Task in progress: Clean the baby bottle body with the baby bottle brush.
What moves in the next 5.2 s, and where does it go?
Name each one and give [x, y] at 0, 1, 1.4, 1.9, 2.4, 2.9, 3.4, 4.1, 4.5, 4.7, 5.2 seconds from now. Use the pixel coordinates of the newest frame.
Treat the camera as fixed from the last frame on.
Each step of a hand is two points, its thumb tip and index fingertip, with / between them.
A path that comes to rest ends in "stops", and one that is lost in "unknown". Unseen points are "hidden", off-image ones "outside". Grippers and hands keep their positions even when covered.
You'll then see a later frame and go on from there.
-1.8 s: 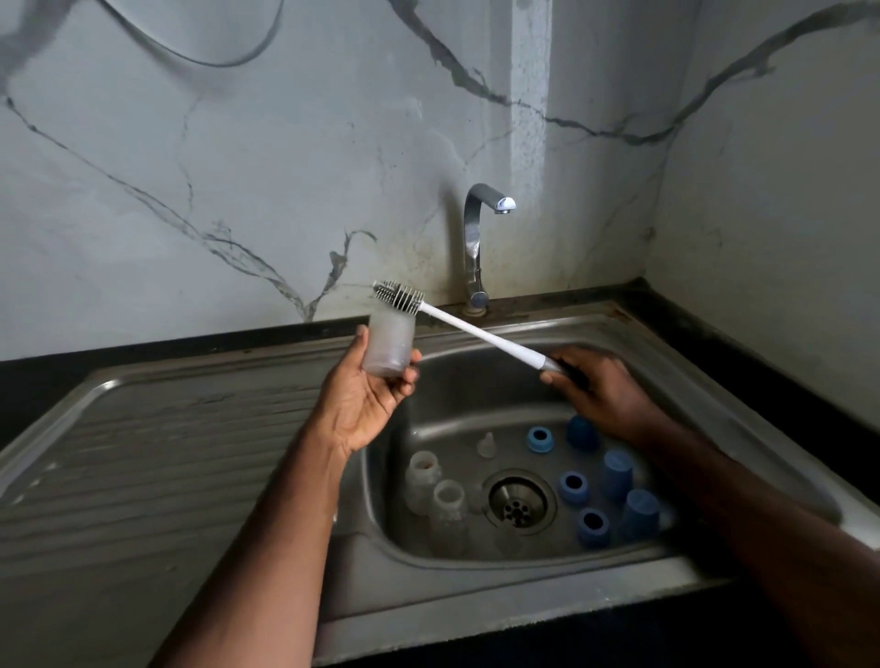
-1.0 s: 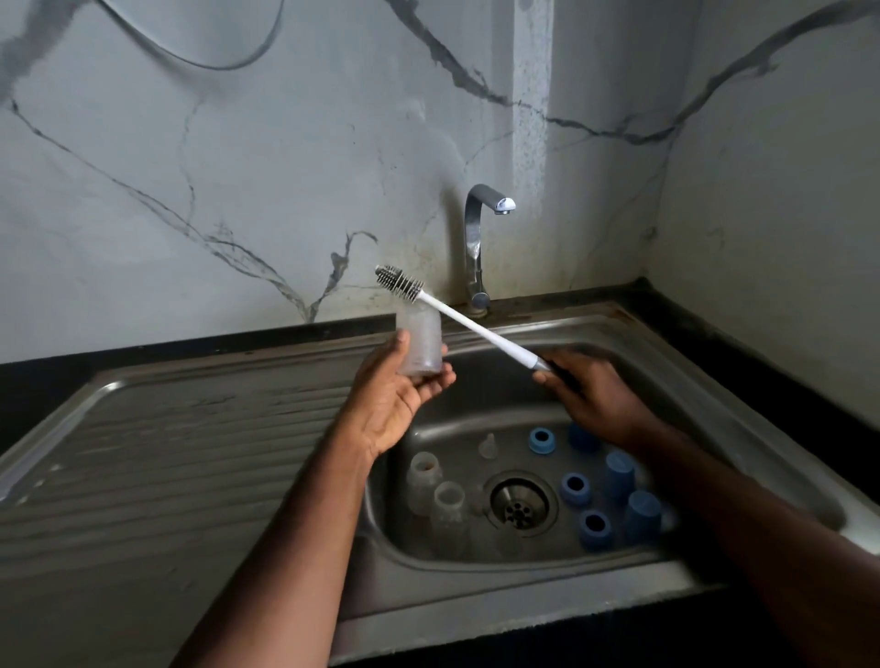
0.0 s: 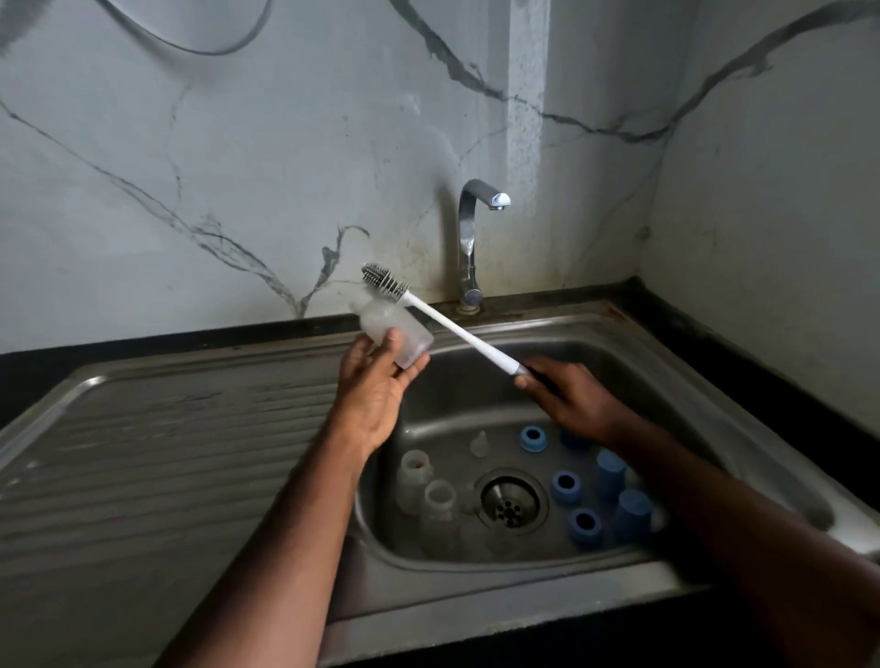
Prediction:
clear baby bottle body: [395, 329] [365, 330] [338, 329] [388, 328] [346, 317] [371, 339] [368, 329] [387, 324] [375, 326] [394, 338] [378, 335]
left hand: [404, 326]/[399, 325] [357, 311]/[380, 315] [361, 325]/[360, 320] [402, 337]/[394, 328] [366, 329]/[365, 315] [368, 340]/[370, 322] [377, 332]/[377, 318] [392, 333]/[388, 312] [377, 333]/[383, 316] [407, 350]/[396, 321] [394, 357]/[362, 333]
right hand: [516, 380]/[510, 381] [509, 383]/[506, 389] [520, 382]/[517, 386] [521, 375]/[517, 378] [534, 374]/[531, 382] [523, 385]/[523, 395] [521, 380]/[518, 388] [527, 381]/[519, 387] [540, 380]/[531, 385] [528, 384]/[518, 387] [532, 378]/[526, 387]

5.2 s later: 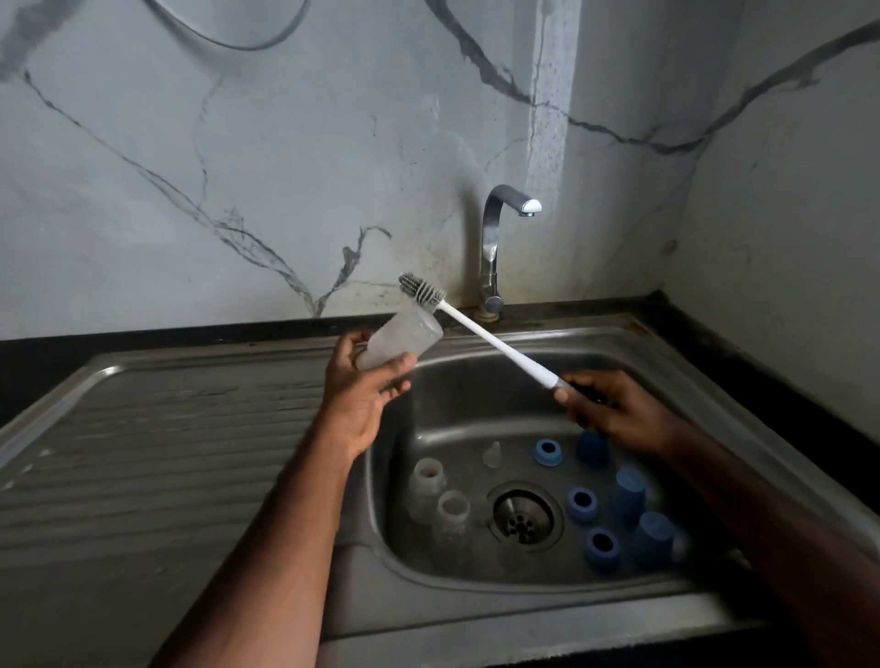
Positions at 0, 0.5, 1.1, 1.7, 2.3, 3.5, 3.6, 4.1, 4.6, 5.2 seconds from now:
white bottle brush: [499, 344] [498, 353] [498, 351] [490, 356] [500, 360] [493, 361] [496, 371] [504, 354] [517, 360] [515, 367]
clear baby bottle body: [400, 339] [419, 352] [420, 355] [429, 357] [403, 352] [428, 360] [409, 355] [425, 360] [400, 348] [407, 356]
left hand: [416, 362]/[383, 336] [438, 378]/[416, 346] [437, 382]/[418, 343] [445, 388]/[428, 354] [421, 378]/[401, 348] [440, 391]/[424, 352] [430, 382]/[410, 352] [440, 389]/[423, 341] [424, 374]/[403, 344] [422, 382]/[402, 334]
right hand: [557, 392]/[549, 400] [561, 392]/[551, 397] [558, 391]/[552, 397] [554, 394]/[548, 399] [566, 392]/[558, 399] [559, 395]/[551, 402] [565, 401]/[554, 402] [568, 390]/[558, 398] [583, 388]/[569, 396] [583, 393]/[570, 398]

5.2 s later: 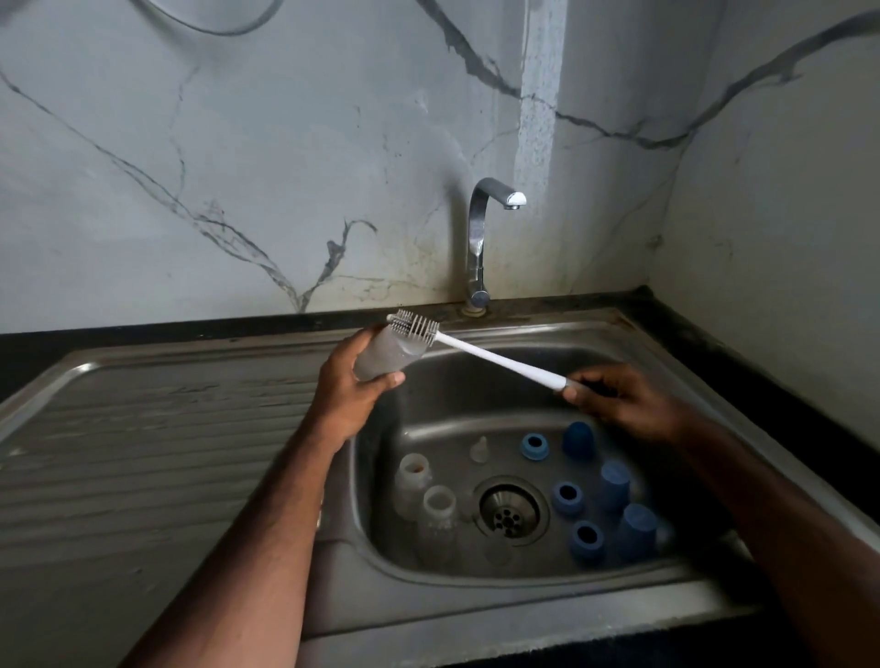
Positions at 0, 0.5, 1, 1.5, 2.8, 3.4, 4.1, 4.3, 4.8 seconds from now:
white bottle brush: [500, 361] [494, 351] [511, 350] [503, 346] [511, 367] [527, 377] [539, 369] [544, 369] [535, 367]
clear baby bottle body: [392, 351] [402, 347] [395, 340] [389, 339] [410, 380] [426, 430] stops
left hand: [407, 377]/[387, 328] [416, 374]/[389, 326] [396, 362]/[391, 327] [390, 348]/[371, 330] [417, 394]/[408, 348] [422, 439]/[429, 405] [431, 440]/[439, 403] [470, 432]/[474, 402] [480, 443]/[490, 438]
right hand: [567, 387]/[555, 392] [557, 386]/[547, 396] [575, 383]/[563, 392] [564, 392]/[554, 392] [574, 402]/[564, 396] [583, 398]/[579, 397] [593, 393]/[591, 395] [599, 392]/[595, 393] [590, 390]/[586, 389]

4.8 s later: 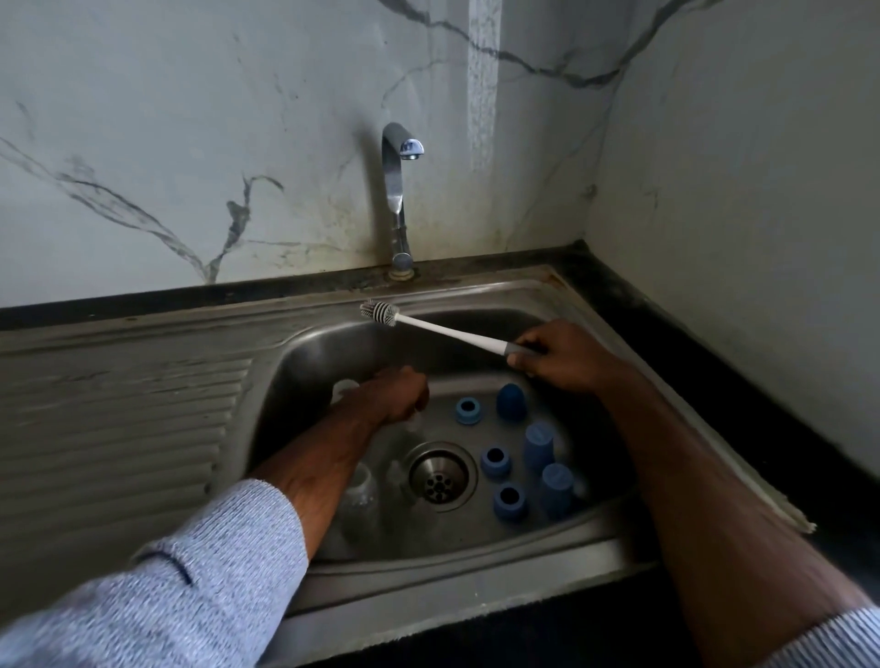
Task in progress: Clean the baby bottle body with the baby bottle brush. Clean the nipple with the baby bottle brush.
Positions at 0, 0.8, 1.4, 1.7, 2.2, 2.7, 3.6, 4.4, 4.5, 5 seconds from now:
white bottle brush: [454, 333] [446, 320] [405, 351] [405, 347] [388, 360] [387, 314] [355, 322] stops
clear bottle nipple: [414, 420] [392, 361] [266, 345] [286, 357] [266, 336] [232, 309] [262, 310] [271, 322] [254, 316] [269, 313]
left hand: [409, 411]/[420, 406] [384, 355]/[393, 358] [273, 351]/[269, 333] [281, 354]/[292, 354] [272, 351]/[264, 314] [237, 328]/[223, 310] [256, 322]/[255, 315] [256, 322]/[273, 330] [242, 315]/[259, 323] [270, 334]/[259, 315]
right hand: [508, 354]/[507, 352] [498, 347]/[498, 349] [479, 377]/[476, 356] [487, 354]/[476, 323] [457, 378]/[464, 377] [455, 356]/[457, 346] [427, 370]/[423, 356] [429, 372]/[425, 356] [432, 368]/[428, 353] [431, 372]/[425, 360]

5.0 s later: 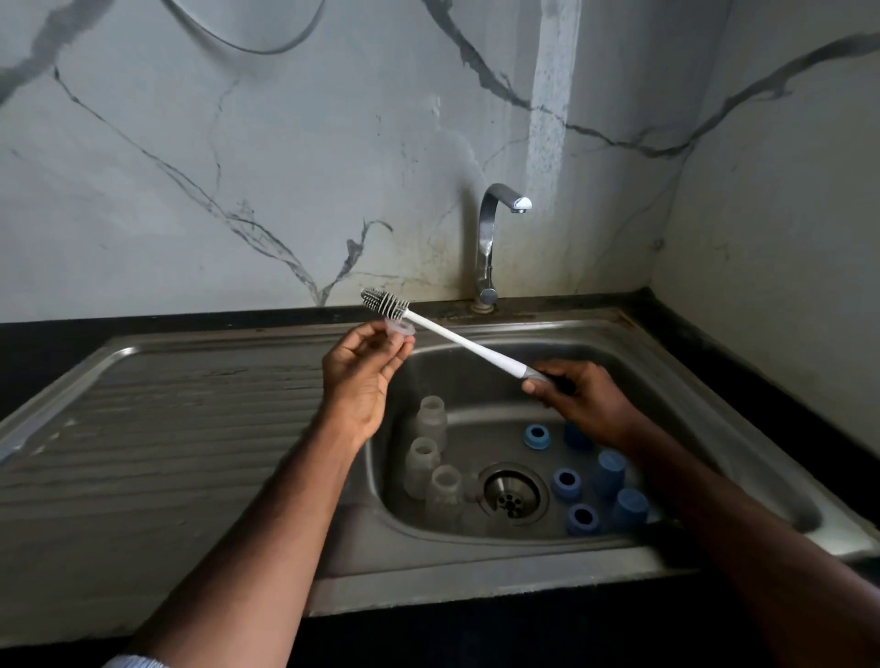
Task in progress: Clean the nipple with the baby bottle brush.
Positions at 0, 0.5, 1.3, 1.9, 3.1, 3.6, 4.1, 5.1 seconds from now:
white bottle brush: [466, 343] [473, 349] [481, 353] [473, 352] [483, 360] [467, 348] [484, 350] [487, 352]
clear bottle nipple: [399, 328] [398, 336] [399, 337] [393, 344] [377, 331] [394, 336] stops
left hand: [402, 343]/[395, 327] [397, 341]/[396, 330] [399, 348]/[396, 335] [406, 355]/[399, 341] [380, 336]/[375, 326] [405, 351]/[399, 336] [392, 347]/[387, 341] [396, 348]/[391, 339]
right hand: [527, 387]/[521, 377] [533, 390]/[526, 376] [543, 389]/[536, 378] [540, 387]/[531, 371] [545, 392]/[537, 388] [532, 383]/[525, 374] [546, 386]/[539, 379] [548, 385]/[541, 378]

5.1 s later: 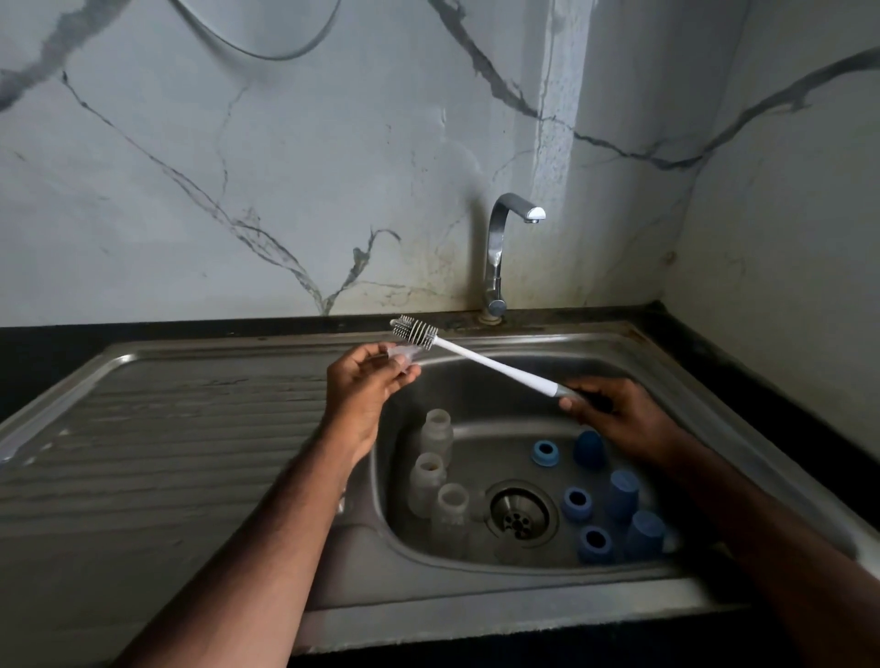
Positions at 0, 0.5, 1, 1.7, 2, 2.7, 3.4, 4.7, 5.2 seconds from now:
white bottle brush: [496, 365] [487, 372] [488, 373] [479, 373] [484, 372] [490, 367] [494, 371] [478, 372] [506, 369]
left hand: [403, 360]/[398, 350] [407, 364]/[405, 353] [394, 359]/[397, 354] [417, 367]/[417, 366] [408, 364]/[412, 364] [418, 367]/[419, 361] [392, 359]/[380, 343] [416, 374]/[412, 362] [396, 366]/[387, 353]

